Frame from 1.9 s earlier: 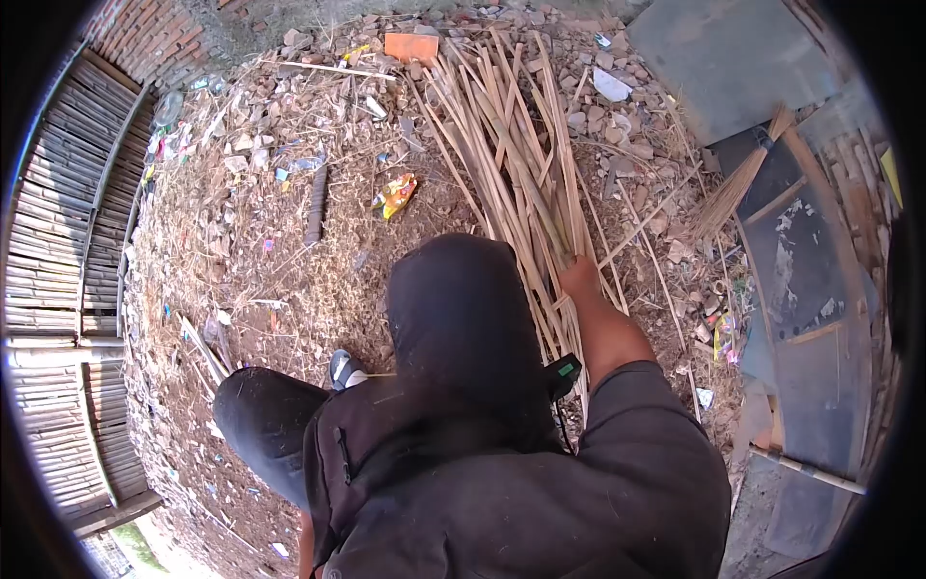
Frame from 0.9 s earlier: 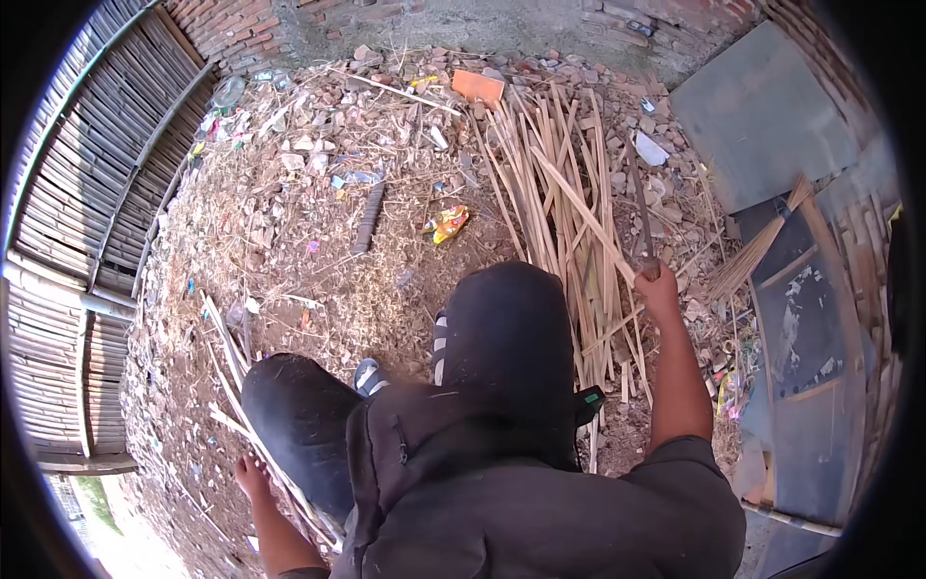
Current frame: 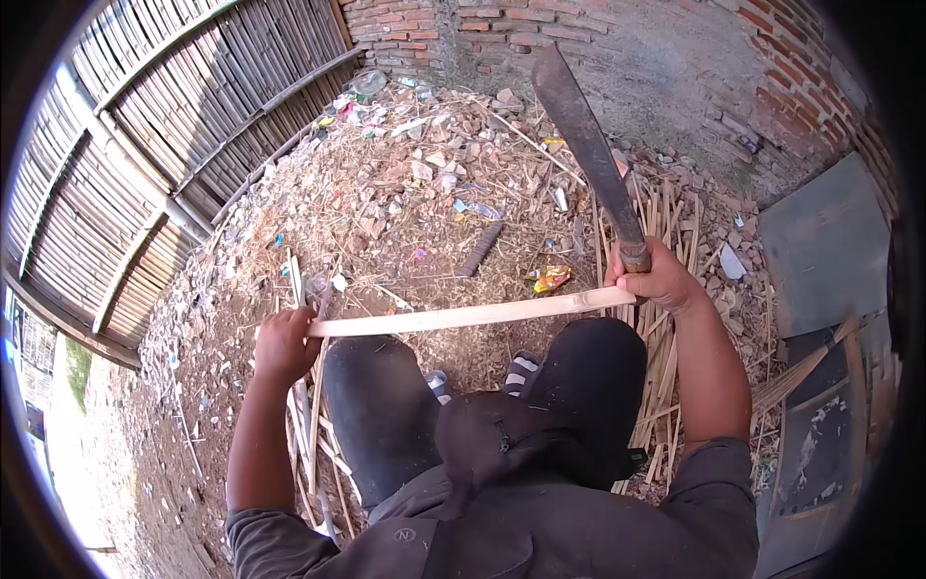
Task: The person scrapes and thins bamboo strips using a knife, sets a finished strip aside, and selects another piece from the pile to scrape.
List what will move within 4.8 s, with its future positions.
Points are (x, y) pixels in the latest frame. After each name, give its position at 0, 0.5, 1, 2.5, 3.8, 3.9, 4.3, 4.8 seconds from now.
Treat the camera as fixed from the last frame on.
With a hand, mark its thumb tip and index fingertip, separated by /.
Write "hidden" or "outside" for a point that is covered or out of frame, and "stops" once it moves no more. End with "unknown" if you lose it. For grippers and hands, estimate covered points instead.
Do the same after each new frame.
machete with dark blade: (593, 156) (397, 219) (372, 324) (385, 281) (429, 274) (442, 250) (438, 239) (470, 195)
flat bamboo strip: (472, 316) (389, 321) (387, 319) (387, 319) (398, 330) (397, 333) (399, 335) (395, 327)
left hand: (317, 336)/(310, 317) (333, 423)/(327, 441) (345, 423)/(334, 441) (347, 424)/(336, 441) (347, 426)/(331, 439) (343, 424)/(327, 437) stops
right hand: (621, 284)/(617, 269) (470, 265)/(480, 254) (444, 329)/(443, 316) (452, 307)/(452, 293) (474, 303)/(473, 290) (478, 285)/(480, 271) (492, 281)/(491, 267) (496, 258)/(501, 251)

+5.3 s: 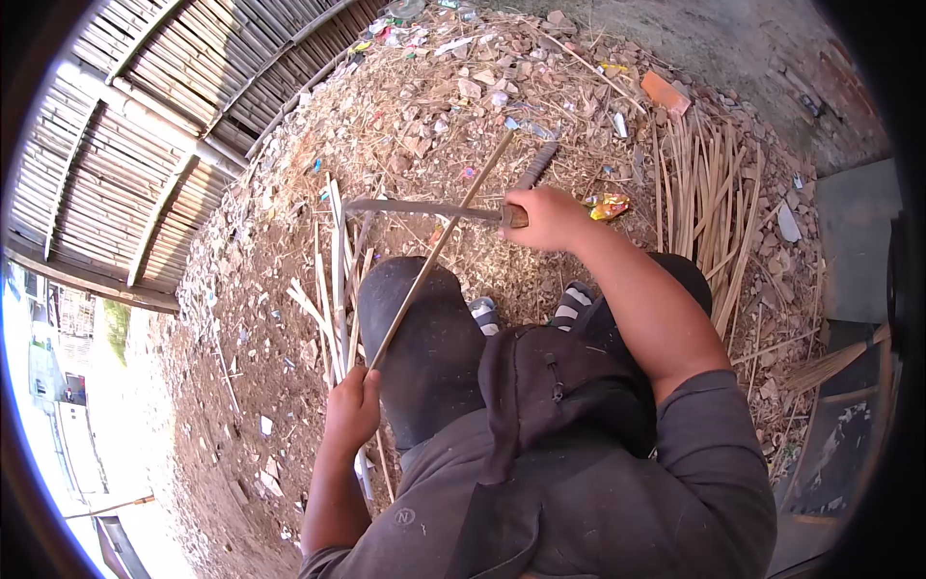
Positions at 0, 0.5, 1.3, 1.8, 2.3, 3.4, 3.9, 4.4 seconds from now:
machete with dark blade: (435, 208) (422, 239) (417, 254) (434, 225) (421, 231) (437, 213) (435, 244) (442, 218)
left hand: (374, 372)/(368, 381) (376, 370)/(368, 385) (382, 367)/(370, 377) (388, 361)/(372, 370) (384, 359)/(370, 369) (377, 364)/(364, 377) (369, 369)/(360, 386) (365, 375)/(357, 393)
right hand: (502, 237)/(512, 211) (501, 251)/(507, 239) (500, 260)/(501, 247) (510, 242)/(508, 234) (500, 251)/(504, 239) (519, 233)/(520, 217) (520, 230)/(516, 215) (524, 223)/(523, 210)

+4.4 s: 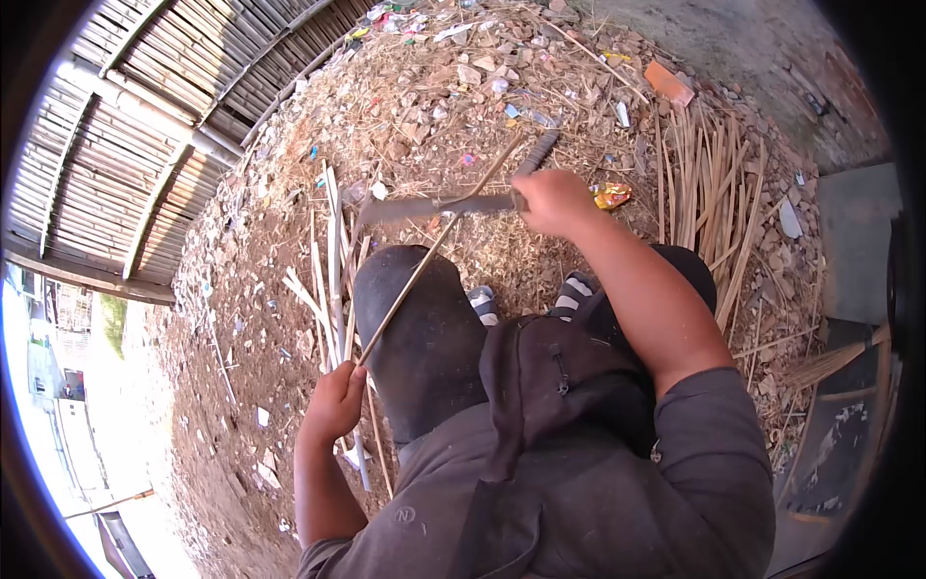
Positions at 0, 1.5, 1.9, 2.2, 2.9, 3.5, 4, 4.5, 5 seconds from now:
machete with dark blade: (441, 206) (472, 144) (429, 223) (442, 201) (469, 147) (433, 231) (443, 179) (458, 156) (432, 201)
flat bamboo strip: (435, 248) (415, 266) (404, 242) (418, 245) (432, 252) (438, 242) (439, 235) (437, 236) (446, 240)
left hand: (362, 368)/(353, 386) (349, 385)/(342, 403) (352, 366)/(339, 377) (358, 367)/(343, 375) (360, 372)/(349, 388) (367, 358)/(358, 377) stops
right hand: (527, 211)/(525, 198) (543, 190)/(546, 176) (519, 223)/(515, 208) (528, 213)/(524, 202) (544, 192)/(543, 181) (521, 231)/(521, 220) (528, 207)/(526, 200) (526, 198)/(526, 189) (521, 219)/(519, 213)

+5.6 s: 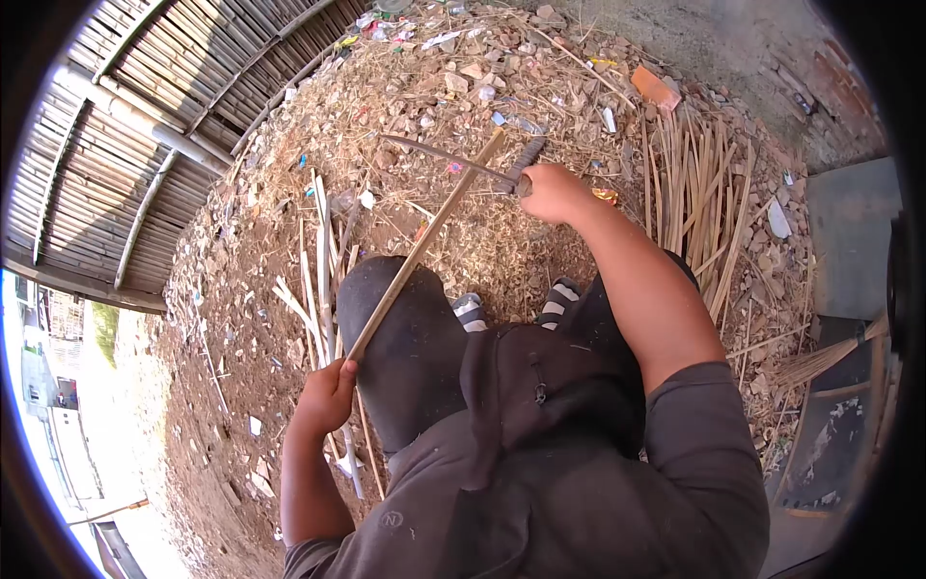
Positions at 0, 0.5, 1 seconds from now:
machete with dark blade: (456, 159) (432, 211) (469, 141)
right hand: (524, 200)/(524, 196) (519, 216)/(519, 208) (543, 185)/(546, 173)

